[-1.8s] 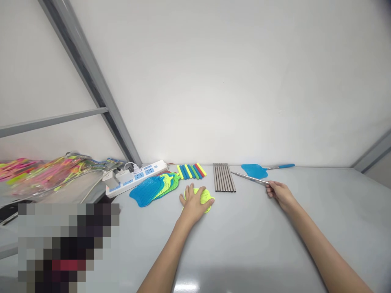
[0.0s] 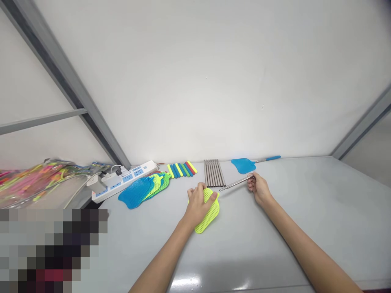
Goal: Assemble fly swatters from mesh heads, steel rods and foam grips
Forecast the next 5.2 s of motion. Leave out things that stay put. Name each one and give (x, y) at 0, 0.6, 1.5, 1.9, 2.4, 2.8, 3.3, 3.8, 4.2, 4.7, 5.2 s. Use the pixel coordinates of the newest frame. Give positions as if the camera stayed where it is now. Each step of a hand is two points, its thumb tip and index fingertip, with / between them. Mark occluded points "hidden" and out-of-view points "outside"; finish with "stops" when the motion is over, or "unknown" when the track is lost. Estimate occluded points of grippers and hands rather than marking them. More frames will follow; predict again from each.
neon yellow mesh swatter head: (208, 211) (208, 211) (204, 215) (203, 215) (202, 215) (199, 217) (195, 215) (193, 213) (198, 212) (196, 191) (201, 195)
steel rod: (237, 183) (236, 185) (235, 186) (234, 186) (232, 188) (231, 192) (229, 194) (228, 195) (231, 190) (233, 182) (237, 189)
left hand: (215, 193)/(209, 193) (214, 192)/(210, 193) (211, 192)/(210, 199) (209, 192)/(208, 199) (207, 192)/(207, 198) (205, 194)/(205, 199) (203, 194)/(203, 198) (202, 193)/(203, 198) (204, 190)/(205, 194) (198, 182)/(200, 183) (202, 188)/(205, 186)
right hand: (252, 172)/(250, 176) (251, 172)/(248, 177) (251, 170)/(245, 173) (248, 172)/(243, 173) (248, 173)/(246, 178) (246, 178)/(249, 185) (243, 183)/(247, 194) (242, 184)/(247, 195) (245, 174)/(250, 186) (250, 173)/(255, 186) (251, 185)/(253, 194)

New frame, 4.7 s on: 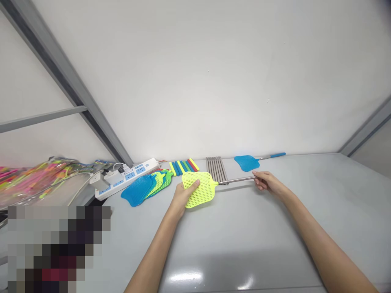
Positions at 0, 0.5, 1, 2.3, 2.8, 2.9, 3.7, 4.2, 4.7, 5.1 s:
neon yellow mesh swatter head: (199, 189) (203, 193) (204, 194) (204, 195) (205, 196) (205, 196) (205, 193) (203, 195) stops
steel rod: (236, 180) (240, 187) (240, 187) (239, 188) (238, 189) (238, 188) (238, 186) (237, 189) stops
left hand: (200, 180)/(202, 181) (205, 185)/(207, 184) (205, 185)/(208, 185) (205, 186)/(207, 186) (207, 188)/(206, 187) (208, 188)/(206, 187) (205, 182)/(207, 185) (204, 186)/(205, 187) (203, 184)/(205, 186) (200, 184)/(194, 177)
right hand: (254, 171)/(259, 183) (255, 182)/(257, 192) (252, 180)/(253, 189) (254, 185)/(255, 191) (251, 184)/(258, 191) (251, 184)/(258, 190) (253, 182)/(261, 188) (251, 184)/(250, 191) stops

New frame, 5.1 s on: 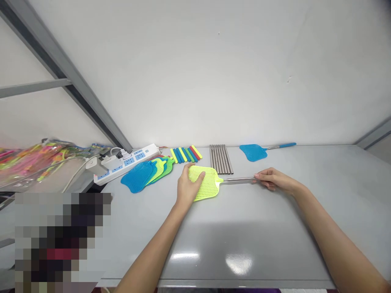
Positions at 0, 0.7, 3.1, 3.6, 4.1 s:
neon yellow mesh swatter head: (203, 183) (202, 187) (194, 194) stops

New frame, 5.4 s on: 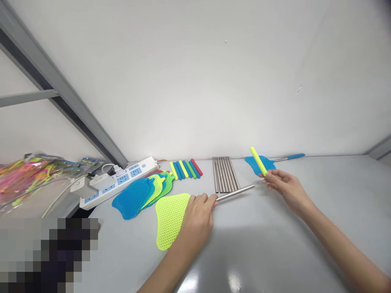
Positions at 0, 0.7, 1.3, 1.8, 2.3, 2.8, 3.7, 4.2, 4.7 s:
steel rod: (229, 195) (233, 194) (237, 194) (239, 194) (238, 196) (237, 199) (237, 205) (237, 205) (240, 212)
neon yellow foam grip: (259, 162) (267, 180) (267, 185) (268, 186) (263, 188) (257, 193) (256, 200) (257, 202) (262, 210)
left hand: (214, 203)/(218, 204) (211, 208)/(223, 198) (212, 209)/(224, 200) (212, 209)/(226, 197) (212, 209)/(226, 198) (222, 210)/(230, 201) (224, 213)/(232, 206) (222, 213)/(233, 207) (224, 219)/(235, 214)
right hand: (269, 175)/(265, 175) (285, 181)/(281, 181) (284, 183)/(279, 183) (285, 183)/(279, 182) (285, 185)/(279, 183) (276, 190)/(272, 191) (273, 193)/(279, 209) (273, 194)/(278, 212) (272, 204)/(277, 224)

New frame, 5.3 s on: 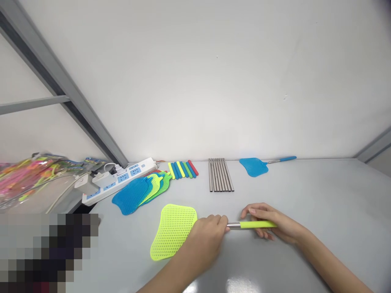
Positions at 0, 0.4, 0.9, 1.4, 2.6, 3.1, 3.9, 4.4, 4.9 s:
neon yellow mesh swatter head: (175, 231) (175, 246) (175, 248) (184, 229) (185, 243) (182, 237) (186, 231) (200, 207) (205, 203)
steel rod: (238, 225) (238, 234) (238, 237) (237, 229) (240, 234) (238, 231) (239, 227) (249, 212) (252, 208)
neon yellow foam grip: (258, 225) (256, 231) (251, 236) (252, 229) (257, 231) (254, 230) (255, 227) (270, 213) (271, 210)
left hand: (224, 229)/(225, 235) (222, 243)/(230, 243) (224, 245)/(232, 245) (229, 229)/(228, 236) (227, 240)/(229, 247) (217, 242)/(225, 243) (228, 230)/(228, 239) (225, 220)/(227, 197) (203, 194)/(195, 179)
right hand: (250, 208)/(243, 219) (247, 214)/(243, 228) (241, 225)/(238, 232) (250, 229)/(241, 227) (252, 227)/(243, 231) (248, 225)/(241, 232) (253, 223)/(243, 227) (267, 210)/(253, 210) (268, 200)/(256, 203)

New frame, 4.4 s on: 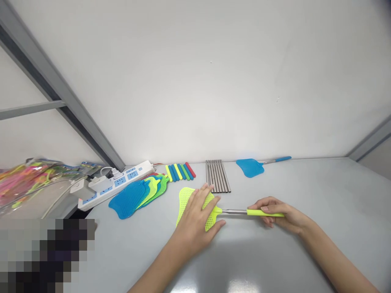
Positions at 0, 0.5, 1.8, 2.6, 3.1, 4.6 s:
neon yellow mesh swatter head: (197, 209) (202, 205) (223, 211) (198, 216) (193, 222) (192, 219)
steel rod: (246, 212) (248, 209) (270, 201) (249, 212) (246, 216) (250, 210)
neon yellow foam grip: (265, 213) (266, 210) (289, 199) (268, 211) (265, 214) (269, 205)
left hand: (221, 221)/(223, 199) (200, 197)/(192, 182) (212, 207)/(209, 188) (220, 216)/(225, 213) (219, 219)/(225, 222) (219, 215)/(223, 220)
right hand: (262, 210)/(249, 211) (263, 201)/(252, 204) (255, 203)/(251, 203) (236, 211)/(239, 215) (229, 218)/(237, 216) (234, 212)/(242, 210)

